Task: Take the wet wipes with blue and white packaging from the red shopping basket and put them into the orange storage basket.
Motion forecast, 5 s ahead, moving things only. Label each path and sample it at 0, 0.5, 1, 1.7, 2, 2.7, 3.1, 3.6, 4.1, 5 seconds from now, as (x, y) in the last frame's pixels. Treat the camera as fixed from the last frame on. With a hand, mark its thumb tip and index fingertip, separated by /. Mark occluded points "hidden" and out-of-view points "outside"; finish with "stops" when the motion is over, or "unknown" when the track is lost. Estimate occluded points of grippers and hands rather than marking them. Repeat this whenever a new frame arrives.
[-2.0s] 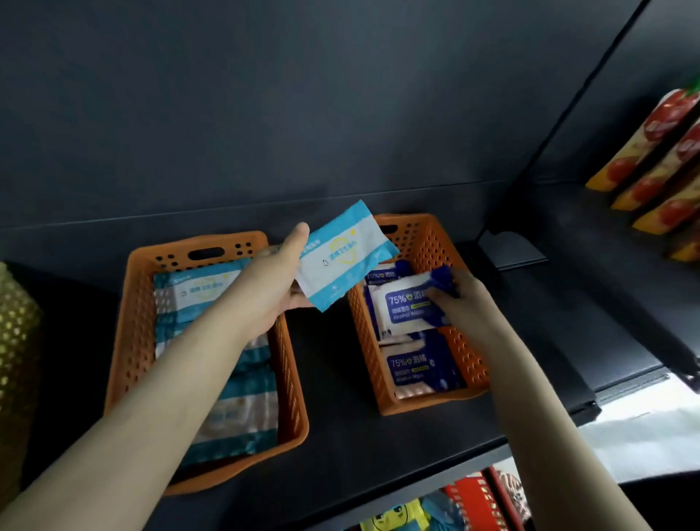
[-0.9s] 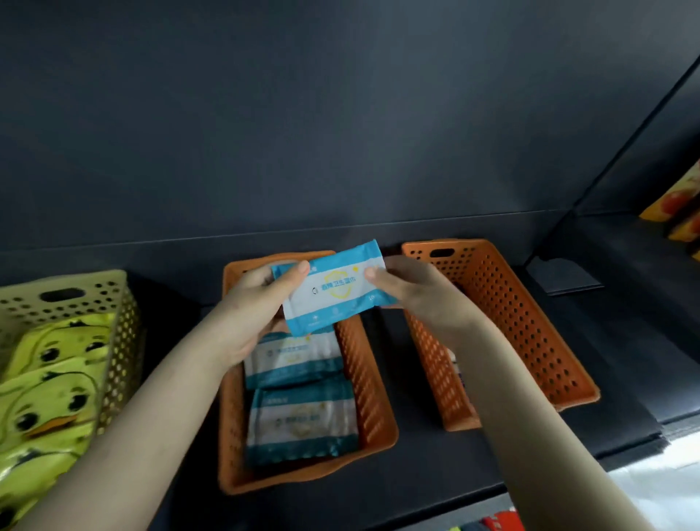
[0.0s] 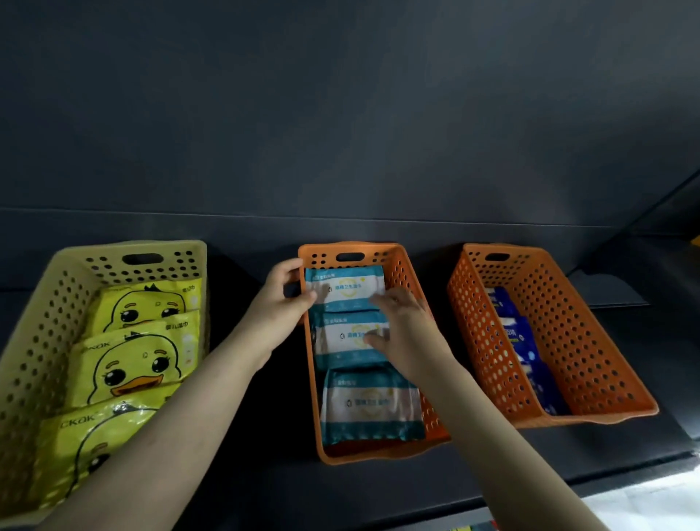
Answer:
blue and white alcohol wipes pack: hidden hidden outside outside outside outside outside outside outside (611, 384)
blue and white alcohol wipes pack: hidden hidden outside outside outside outside outside outside outside (482, 383)
left hand: (315, 287)/(303, 255) (314, 292)/(302, 263) outside outside outside outside outside outside outside (465, 337)/(472, 348)
right hand: (367, 332)/(371, 291) (359, 333)/(362, 298) outside outside outside outside outside outside outside (614, 384)/(631, 364)

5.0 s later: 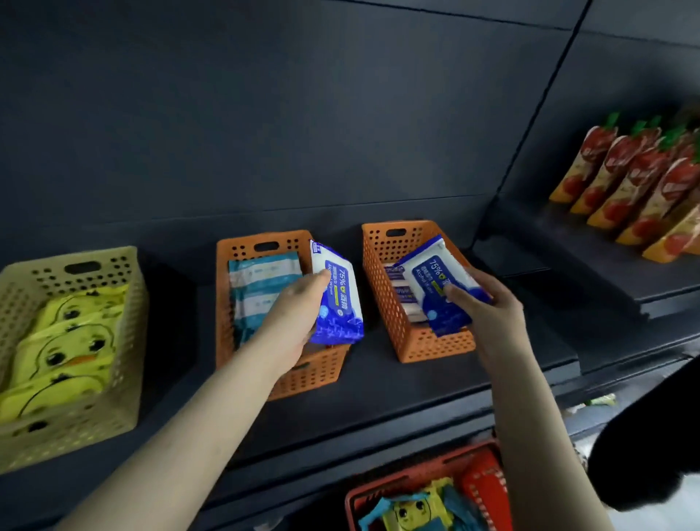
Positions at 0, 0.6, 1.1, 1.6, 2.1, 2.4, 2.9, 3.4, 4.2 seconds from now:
blue and white alcohol wipes pack: (442, 285) (401, 263) stops
blue and white alcohol wipes pack: (336, 293) (348, 242) (343, 231) (404, 232) (410, 284) stops
left hand: (327, 268)/(334, 275) (337, 219)/(333, 233) (327, 222)/(322, 224) (375, 237)/(373, 229) (379, 261)/(379, 256) (379, 261)/(378, 258) (370, 271)/(369, 251) outside outside
right hand: (445, 286)/(459, 271) (405, 250)/(412, 246) (399, 252)/(407, 238) (416, 228)/(418, 224) (408, 278)/(408, 267) (407, 286)/(407, 273) (448, 282)/(460, 255) outside outside

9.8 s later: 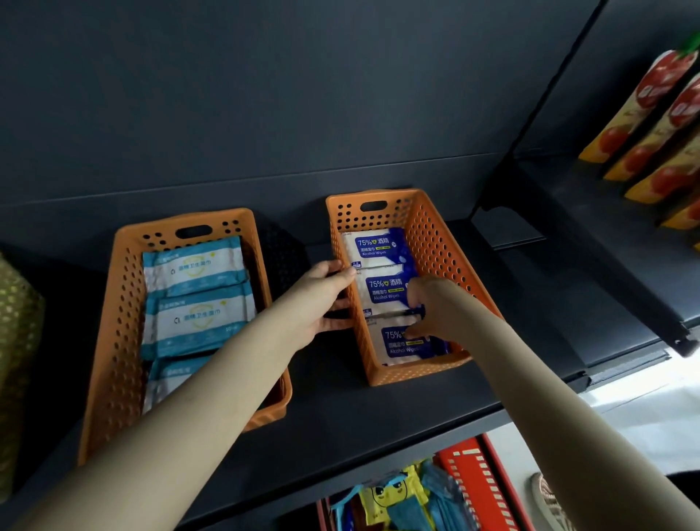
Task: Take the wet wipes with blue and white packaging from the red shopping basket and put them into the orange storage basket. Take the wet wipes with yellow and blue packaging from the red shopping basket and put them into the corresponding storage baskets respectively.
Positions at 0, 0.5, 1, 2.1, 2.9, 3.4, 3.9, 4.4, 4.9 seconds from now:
teal and white wet wipes pack: hidden hidden hidden (432, 483) outside outside outside (145, 527) (196, 382)
left hand: (354, 270)/(350, 265) (316, 420)/(330, 398) outside outside outside outside unknown
right hand: (405, 331)/(407, 303) (462, 444)/(477, 392) outside (440, 484)/(438, 469) outside/(492, 513) outside outside (197, 436)/(194, 423) (202, 363)/(186, 333)

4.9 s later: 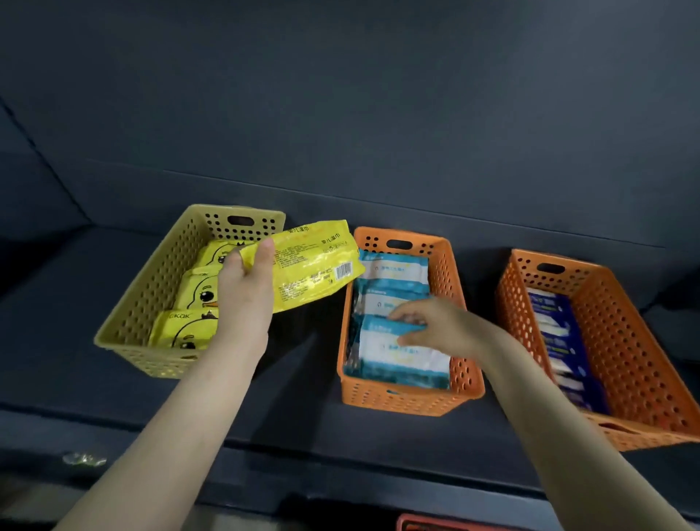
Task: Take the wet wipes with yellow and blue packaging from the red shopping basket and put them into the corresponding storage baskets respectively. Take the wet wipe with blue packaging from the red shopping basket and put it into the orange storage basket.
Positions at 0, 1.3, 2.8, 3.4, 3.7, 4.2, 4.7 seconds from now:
yellow duck wet wipes pack: (303, 265) (204, 235) (200, 281) (210, 289) stops
left hand: (263, 236)/(235, 240) (166, 208)/(183, 221) (168, 225)/(176, 218) (198, 222)/(201, 200) (303, 393)/(319, 362) outside outside
right hand: (397, 342)/(386, 316) (248, 228)/(251, 222) (215, 292)/(225, 256) (293, 255)/(319, 230) (450, 481)/(486, 434) outside outside

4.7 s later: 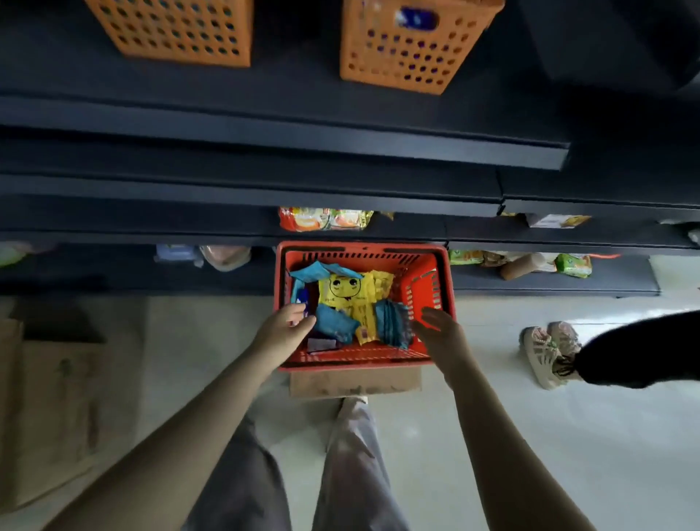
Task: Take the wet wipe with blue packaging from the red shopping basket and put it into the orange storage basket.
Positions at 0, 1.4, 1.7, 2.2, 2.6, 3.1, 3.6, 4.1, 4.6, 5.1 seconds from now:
teal and white wet wipes pack: (392, 322) (391, 323) (406, 305) (504, 200) hidden outside outside outside outside outside
teal and white wet wipes pack: (336, 323) (340, 322) (342, 301) (315, 207) outside outside outside outside outside outside
left hand: (314, 319)/(306, 310) (337, 319)/(332, 321) (342, 296)/(339, 285) (309, 220)/(270, 162) unknown
right hand: (411, 324)/(418, 313) (383, 328)/(403, 315) (401, 302)/(407, 296) (484, 162)/(451, 165) outside outside outside outside outside outside

